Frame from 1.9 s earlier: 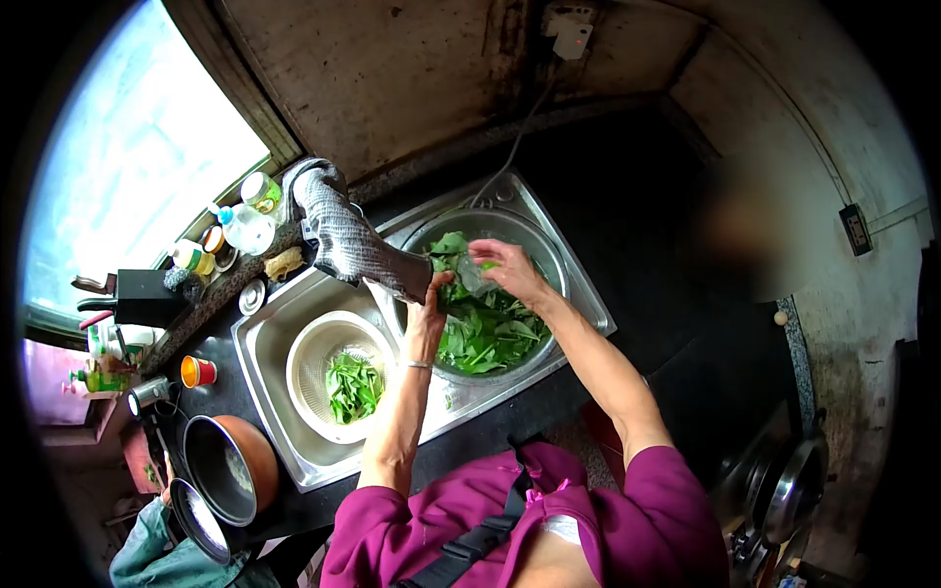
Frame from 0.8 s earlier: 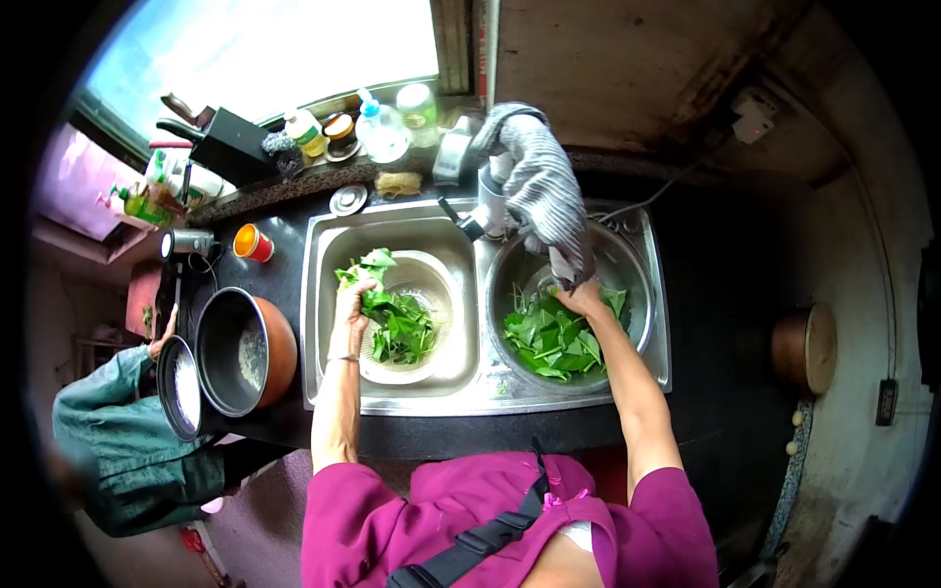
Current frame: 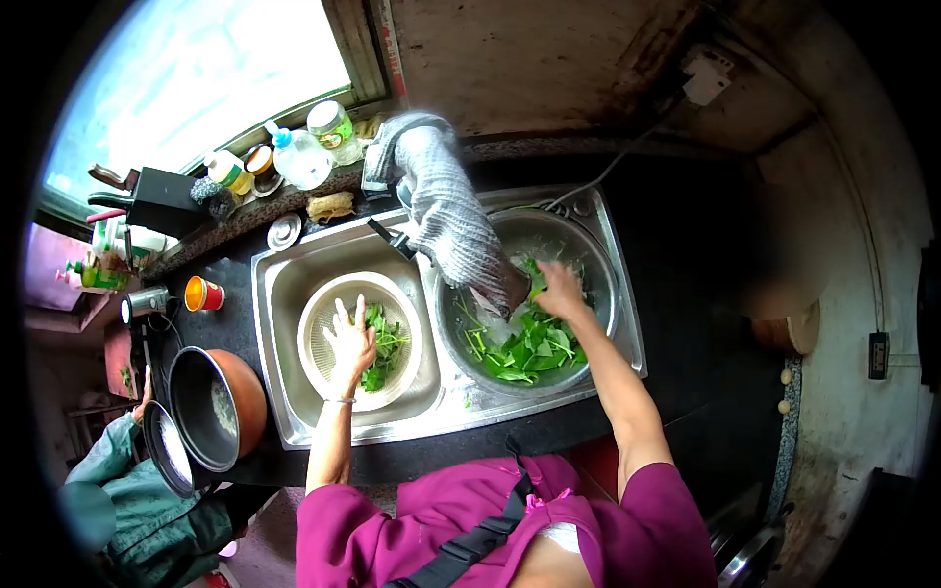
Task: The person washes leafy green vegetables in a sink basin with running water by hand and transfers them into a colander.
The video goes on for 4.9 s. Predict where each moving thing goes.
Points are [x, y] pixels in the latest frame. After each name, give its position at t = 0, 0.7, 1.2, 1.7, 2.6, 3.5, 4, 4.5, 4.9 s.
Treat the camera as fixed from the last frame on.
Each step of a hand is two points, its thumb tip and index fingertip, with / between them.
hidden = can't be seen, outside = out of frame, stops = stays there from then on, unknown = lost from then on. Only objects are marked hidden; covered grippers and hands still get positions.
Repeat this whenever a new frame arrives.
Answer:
bunch of leafy greens: [529, 341] [529, 348] [544, 344] [537, 332] [535, 334] [545, 312] [529, 301] [400, 325] [372, 346]
small clump of leaf scraps: hidden hidden hidden hidden hidden hidden [559, 285] [476, 324] [485, 293]
left hand: [373, 329]/[363, 303] [493, 350]/[494, 313] [526, 359]/[524, 317] [514, 313]/[515, 304] [492, 350]/[495, 295] [557, 310]/[537, 264] [527, 286]/[526, 278] [391, 307]/[393, 300] [356, 339]/[344, 310]
right hand: [538, 299]/[535, 270] [535, 333]/[529, 298] [544, 333]/[540, 304] [563, 314]/[559, 293] [536, 314]/[536, 286] [556, 301]/[542, 277] [553, 296]/[548, 268] [480, 327]/[481, 309] [498, 308]/[489, 299]

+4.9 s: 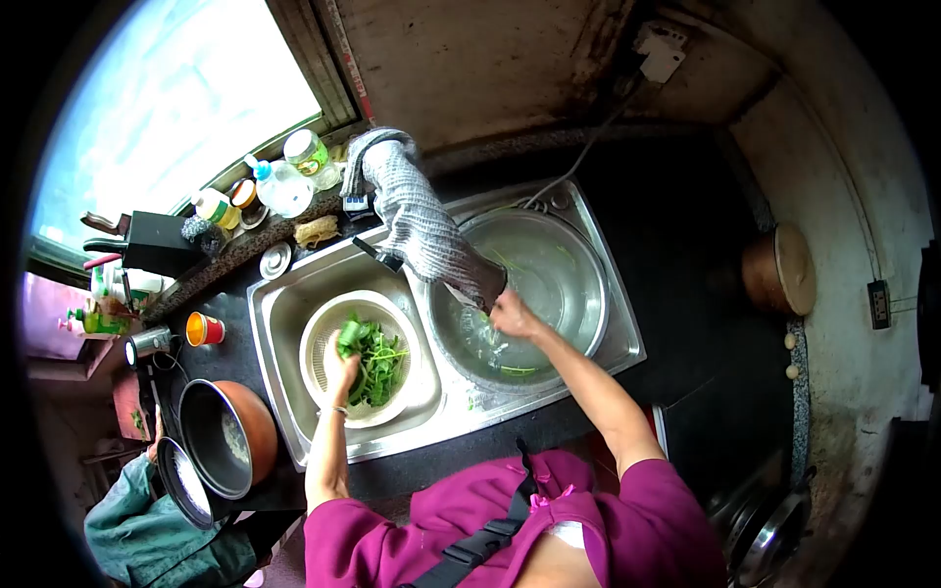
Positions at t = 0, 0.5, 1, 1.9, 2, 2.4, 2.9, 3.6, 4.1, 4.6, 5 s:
small clump of leaf scraps: [475, 296] [481, 258] [495, 293] [521, 360] [518, 366] [522, 374] [561, 315] [537, 343] [543, 299] [538, 311] [501, 315]
small green stem pieces: hidden hidden hidden hidden hidden hidden hidden hidden [489, 320] [482, 325] [462, 333]
left hand: [356, 357]/[341, 329] [358, 365]/[338, 324] [376, 337]/[369, 321] [477, 327]/[490, 319] [474, 311]/[486, 296] [497, 312]/[481, 261] [505, 312]/[507, 307] [476, 308]/[481, 307] [495, 320]/[503, 320] [493, 337]/[494, 323] [458, 310]/[466, 316]
right hand: [489, 310]/[479, 302] [473, 262]/[471, 261] [488, 294]/[489, 288] [527, 363]/[529, 358] [527, 370]/[529, 365] [534, 378]/[530, 368] [560, 319]/[562, 319] [551, 347]/[546, 346] [530, 312]/[534, 308] [531, 322]/[537, 316] [491, 318]/[488, 321]

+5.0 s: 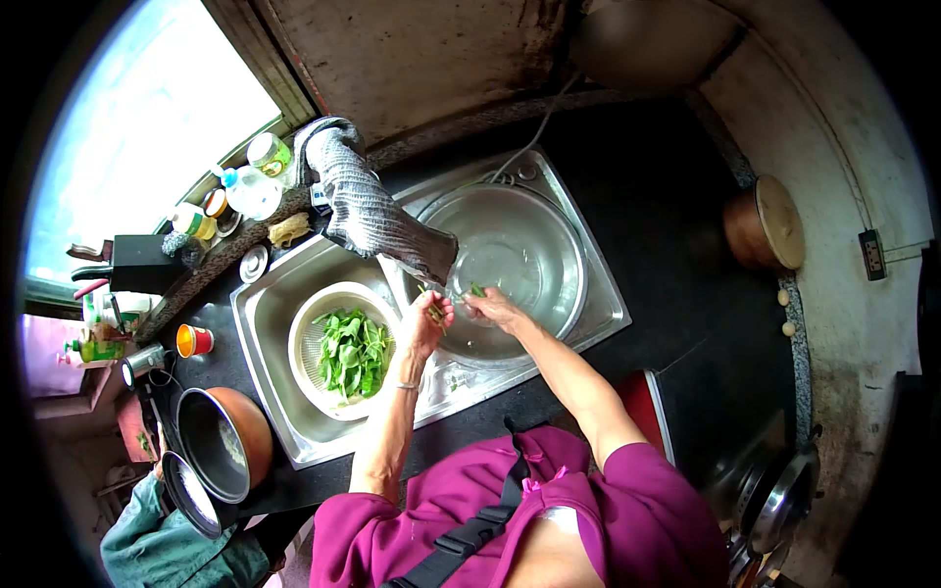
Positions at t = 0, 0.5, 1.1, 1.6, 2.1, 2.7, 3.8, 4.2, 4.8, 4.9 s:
small clump of leaf scraps: [476, 291] [514, 257] [449, 304] [389, 299] [346, 336] hidden hidden hidden hidden hidden
small green stem pieces: [437, 313] [408, 322] hidden hidden hidden hidden hidden hidden hidden hidden
left hand: [431, 291]/[440, 295] [399, 301]/[407, 292] [347, 360]/[328, 337] [312, 346]/[307, 335] [302, 369]/[301, 362] [405, 328]/[397, 310] [459, 295]/[461, 289] [468, 325]/[478, 303] [411, 312]/[392, 291] [411, 309]/[394, 291]
right hand: [466, 295]/[464, 298] [499, 258]/[504, 264] [438, 317]/[441, 327] [371, 308]/[374, 309] [355, 344]/[343, 336] [518, 312]/[508, 299] [502, 266]/[490, 278] [509, 294]/[504, 282] [564, 272]/[567, 253] [570, 274]/[574, 254]

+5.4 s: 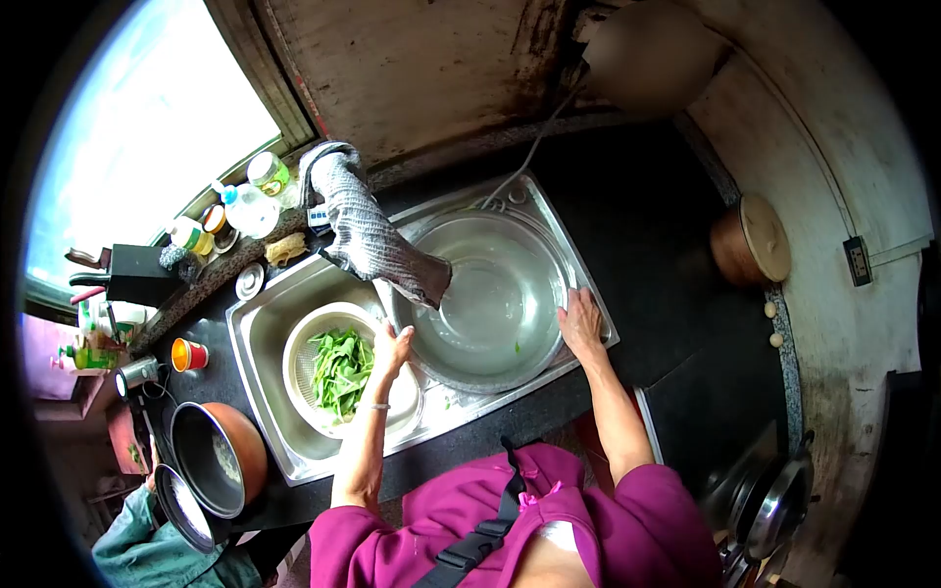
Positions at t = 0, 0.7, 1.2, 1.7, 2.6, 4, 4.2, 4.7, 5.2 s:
large stainless steel basin: [481, 300] [472, 309] [468, 317] [487, 340] [551, 379] [662, 348] [667, 352] [617, 341] [502, 370]
left hand: [412, 327]/[403, 320] [410, 343]/[413, 344] [415, 348]/[416, 349] [418, 343]/[413, 358] [444, 417]/[462, 441] [493, 329]/[486, 315] [491, 326]/[484, 320] [381, 358]/[377, 344] [322, 415]/[321, 405]
right hand: [563, 310]/[571, 298] [554, 334]/[571, 305] [552, 362]/[547, 346] [541, 380]/[548, 378] [615, 358]/[621, 347] [745, 373]/[751, 377] [745, 368]/[753, 368] [694, 352]/[709, 345] [579, 373]/[582, 368]

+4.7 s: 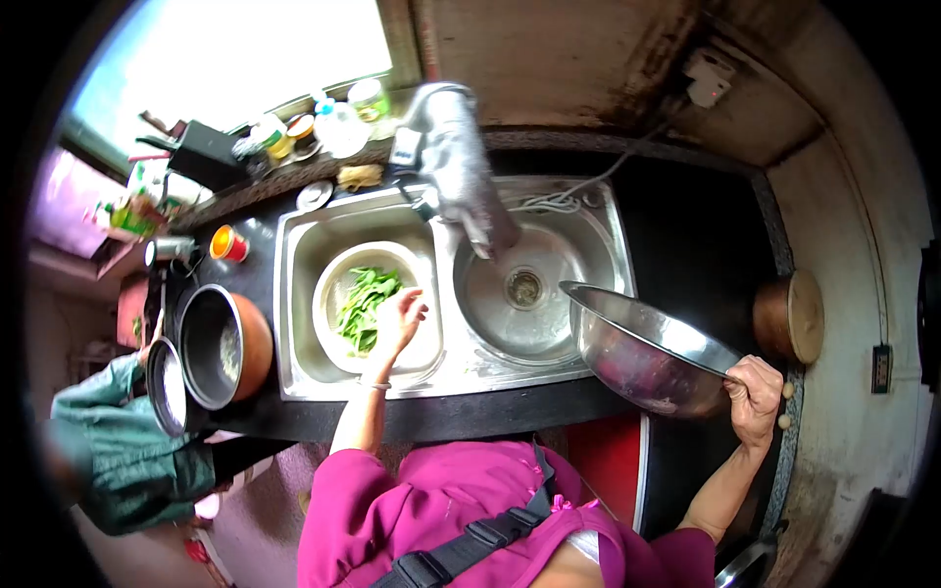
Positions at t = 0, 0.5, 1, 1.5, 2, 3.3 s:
large stainless steel basin: [651, 350] [538, 341] [491, 322] [534, 294] [546, 297] [552, 310]
left hand: [420, 303]/[420, 289] [342, 339]/[344, 330] [412, 343]/[427, 337] [468, 304]/[471, 305] [468, 316]/[465, 315] [452, 355]/[450, 347]
right hand: [721, 377]/[734, 378] [615, 359]/[620, 355] [520, 395]/[517, 394] [566, 367]/[564, 365] [545, 386]/[560, 359] [580, 464]/[600, 448]

